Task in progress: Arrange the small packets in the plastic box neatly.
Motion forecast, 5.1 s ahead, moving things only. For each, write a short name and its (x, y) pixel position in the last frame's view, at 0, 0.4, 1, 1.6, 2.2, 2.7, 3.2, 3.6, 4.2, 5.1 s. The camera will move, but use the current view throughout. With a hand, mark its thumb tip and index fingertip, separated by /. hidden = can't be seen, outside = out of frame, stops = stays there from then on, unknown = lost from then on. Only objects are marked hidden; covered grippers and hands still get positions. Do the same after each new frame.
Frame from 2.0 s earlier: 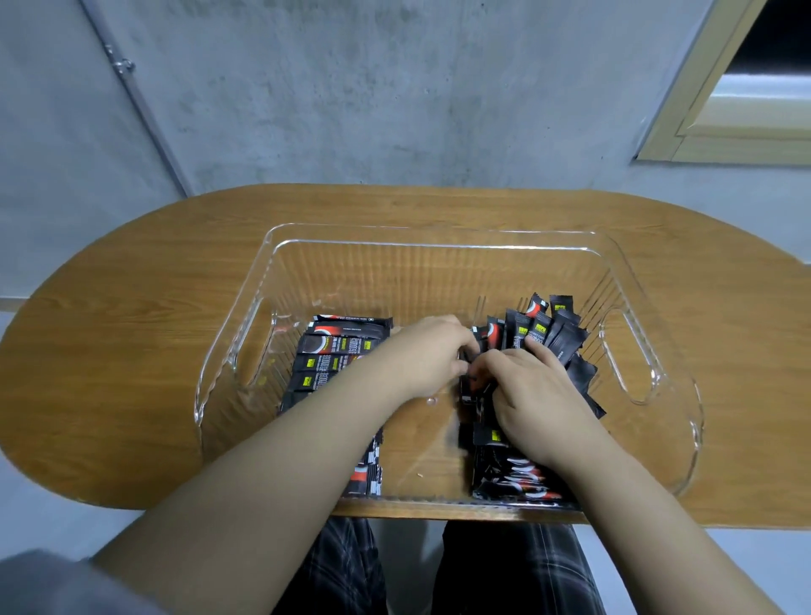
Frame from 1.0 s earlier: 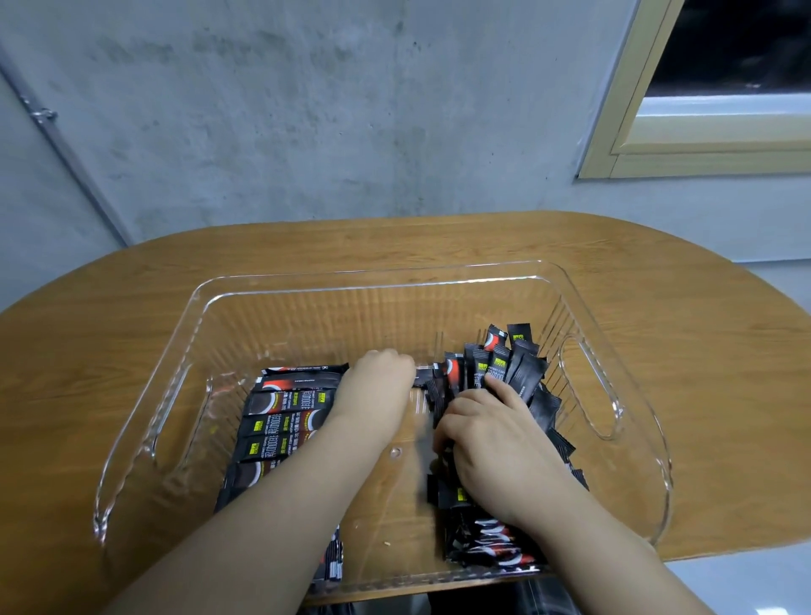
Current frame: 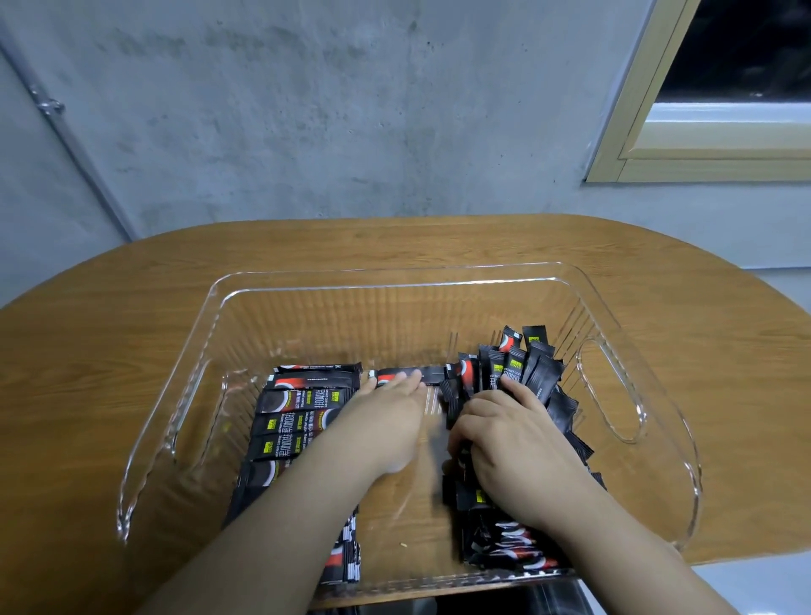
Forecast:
black and red coffee packet: (409, 377) (406, 376) hidden hidden hidden hidden (432, 375) stops
black and red coffee packet: (466, 374) (466, 374) (466, 374) (466, 374) (466, 374) (466, 374) (464, 377) (445, 389) (441, 395) (416, 464)
left hand: (400, 428)/(424, 369) (404, 424)/(417, 368) (442, 389)/(444, 369) (419, 381)/(431, 376) (443, 395)/(439, 375) (419, 399)/(421, 377) (456, 394)/(451, 412) (413, 394)/(402, 396) (442, 405)/(447, 358) (436, 407)/(436, 396)

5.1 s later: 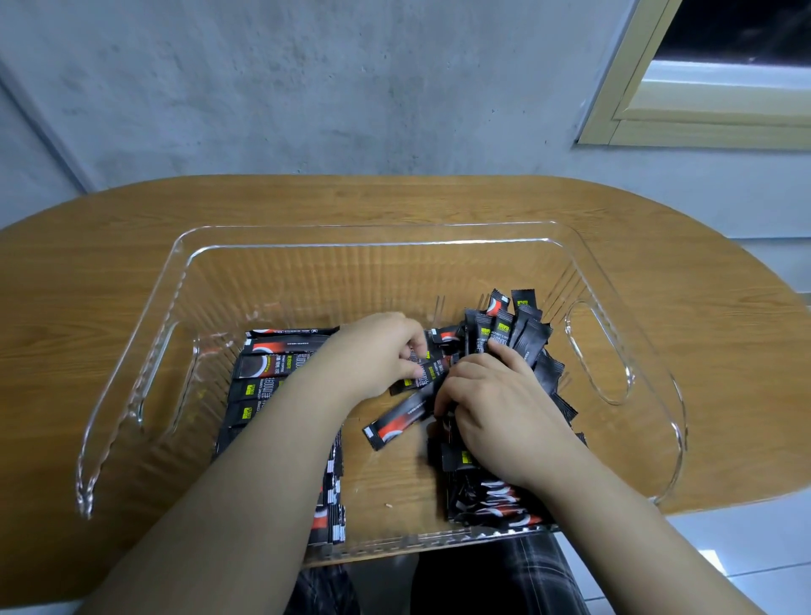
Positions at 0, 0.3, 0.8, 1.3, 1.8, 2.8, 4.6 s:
black coffee packet with yellow label: (422, 375) (433, 373) (422, 383) (414, 379) (406, 379) (383, 399) (383, 399)
black and red coffee packet: (402, 416) (402, 416) (402, 416) (402, 416) (402, 416) (412, 399) (400, 411)
left hand: (422, 371)/(422, 360) (431, 379)/(447, 358) (398, 394)/(403, 379) (417, 382)/(409, 342) (407, 369)/(410, 352) (415, 400)/(411, 376) (349, 397)/(362, 396)
right hand: (462, 402)/(440, 416) (464, 399)/(441, 417) (465, 401)/(441, 417) (463, 401)/(439, 417) (463, 400)/(440, 416) (462, 400)/(440, 418) (436, 400)/(444, 408)

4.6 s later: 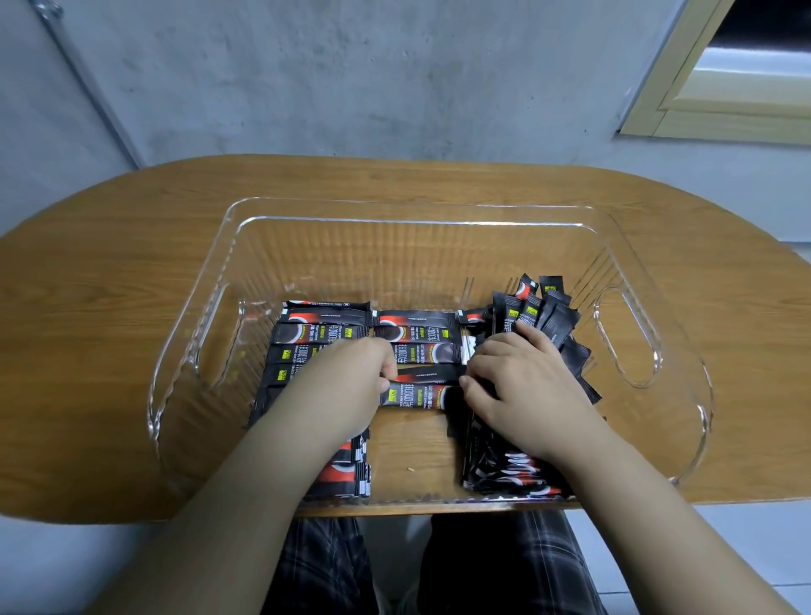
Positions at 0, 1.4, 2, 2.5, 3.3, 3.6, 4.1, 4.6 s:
black coffee packet with yellow label: (413, 396) hidden hidden hidden hidden (445, 393) stops
black coffee packet with yellow label: hidden hidden (433, 431) hidden hidden hidden (450, 418) (450, 418)
black and red coffee packet: hidden hidden (450, 438) (433, 431) (452, 411) (447, 411) (442, 447) (443, 448)
left hand: (379, 366)/(389, 368) (466, 429)/(449, 401) (440, 426)/(426, 408) (435, 398)/(423, 391) (452, 404)/(436, 388) (453, 404)/(434, 391) (454, 445)/(448, 411) (455, 446)/(458, 410)
right hand: (463, 373)/(468, 384) (472, 375)/(463, 390) (476, 376)/(462, 390) (461, 387)/(450, 387) (469, 429)/(481, 445) (483, 425)/(491, 445) stops

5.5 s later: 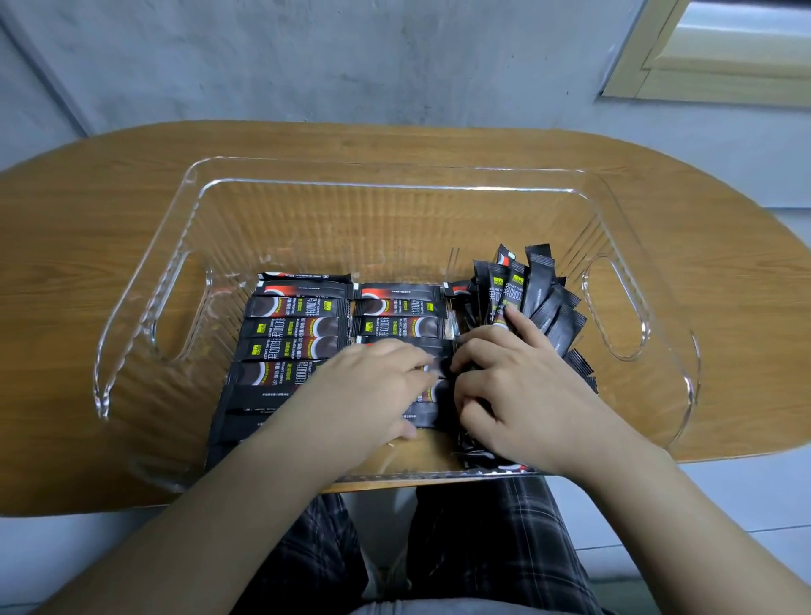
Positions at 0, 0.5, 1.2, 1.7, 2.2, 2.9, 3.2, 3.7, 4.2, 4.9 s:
black and red coffee packet: (421, 413) (402, 415) stops
black coffee packet with yellow label: (495, 292) (495, 292) (495, 292) (495, 292) (495, 292) (492, 293) (492, 293) (409, 318) (405, 445) (419, 451)
left hand: (431, 419)/(451, 359) (415, 407)/(448, 358) (418, 360)/(411, 309) (439, 314)/(434, 289) (467, 270)/(494, 246) (495, 270)/(494, 258) (497, 272)/(499, 258) (365, 292)/(384, 290) (388, 422)/(392, 427) (420, 461)/(413, 429)

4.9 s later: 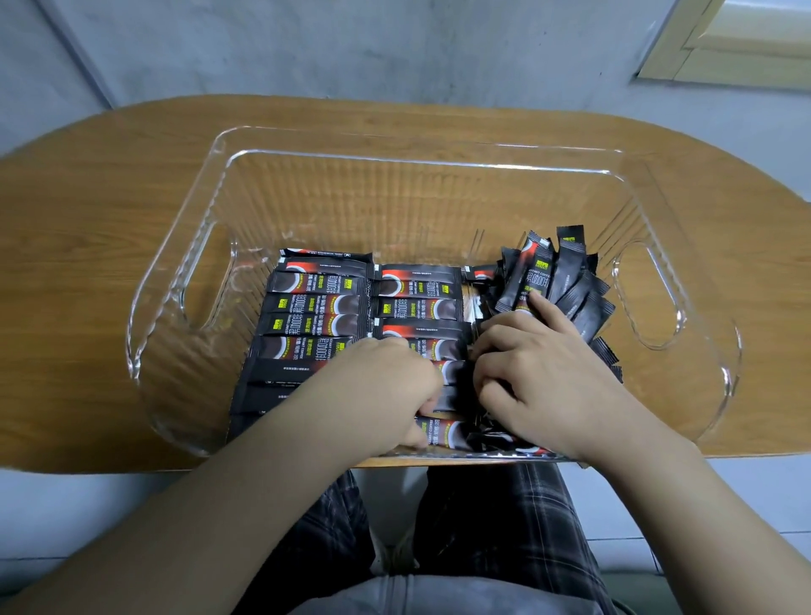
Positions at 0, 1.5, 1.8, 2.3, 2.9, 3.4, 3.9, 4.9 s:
black coffee packet with yellow label: (435, 432) (400, 418) stops
black coffee packet with yellow label: hidden (442, 412) (399, 310) (441, 274) (445, 270) (435, 271) hidden hidden
left hand: (438, 441)/(431, 409) (409, 379)/(405, 388) (357, 283)/(378, 293) (398, 252)/(395, 246) (416, 272)/(426, 268) (402, 282)/(427, 278) (398, 269)/(419, 263) (447, 257)/(447, 261)
right hand: (486, 373)/(482, 392) (487, 367)/(482, 388) (484, 370)/(482, 388) (483, 371)/(483, 390) (481, 376)/(483, 393) (462, 373)/(463, 395) (426, 348)/(428, 372) (428, 348)/(421, 356)

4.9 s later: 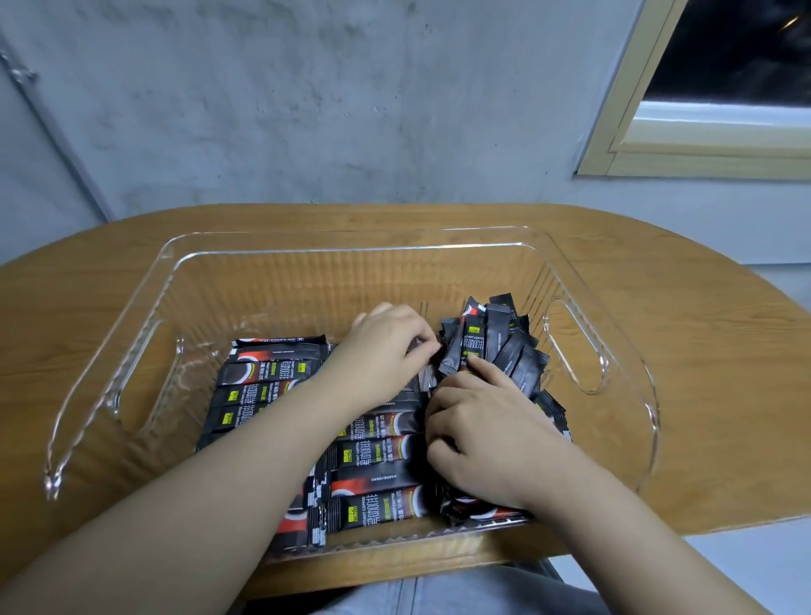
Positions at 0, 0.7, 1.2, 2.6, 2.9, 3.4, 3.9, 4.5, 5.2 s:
bunch of black coffee packets: (469, 337) (486, 327) (442, 275) (394, 315) (388, 340) (414, 319) (406, 327) (401, 368) (391, 338)
left hand: (438, 338)/(438, 343) (515, 333)/(471, 338) (453, 258)/(455, 259) (386, 326)/(403, 296) (408, 355)/(394, 326) (429, 347)/(429, 315) (406, 369)/(400, 330) (387, 380)/(378, 361) (405, 343)/(378, 355)

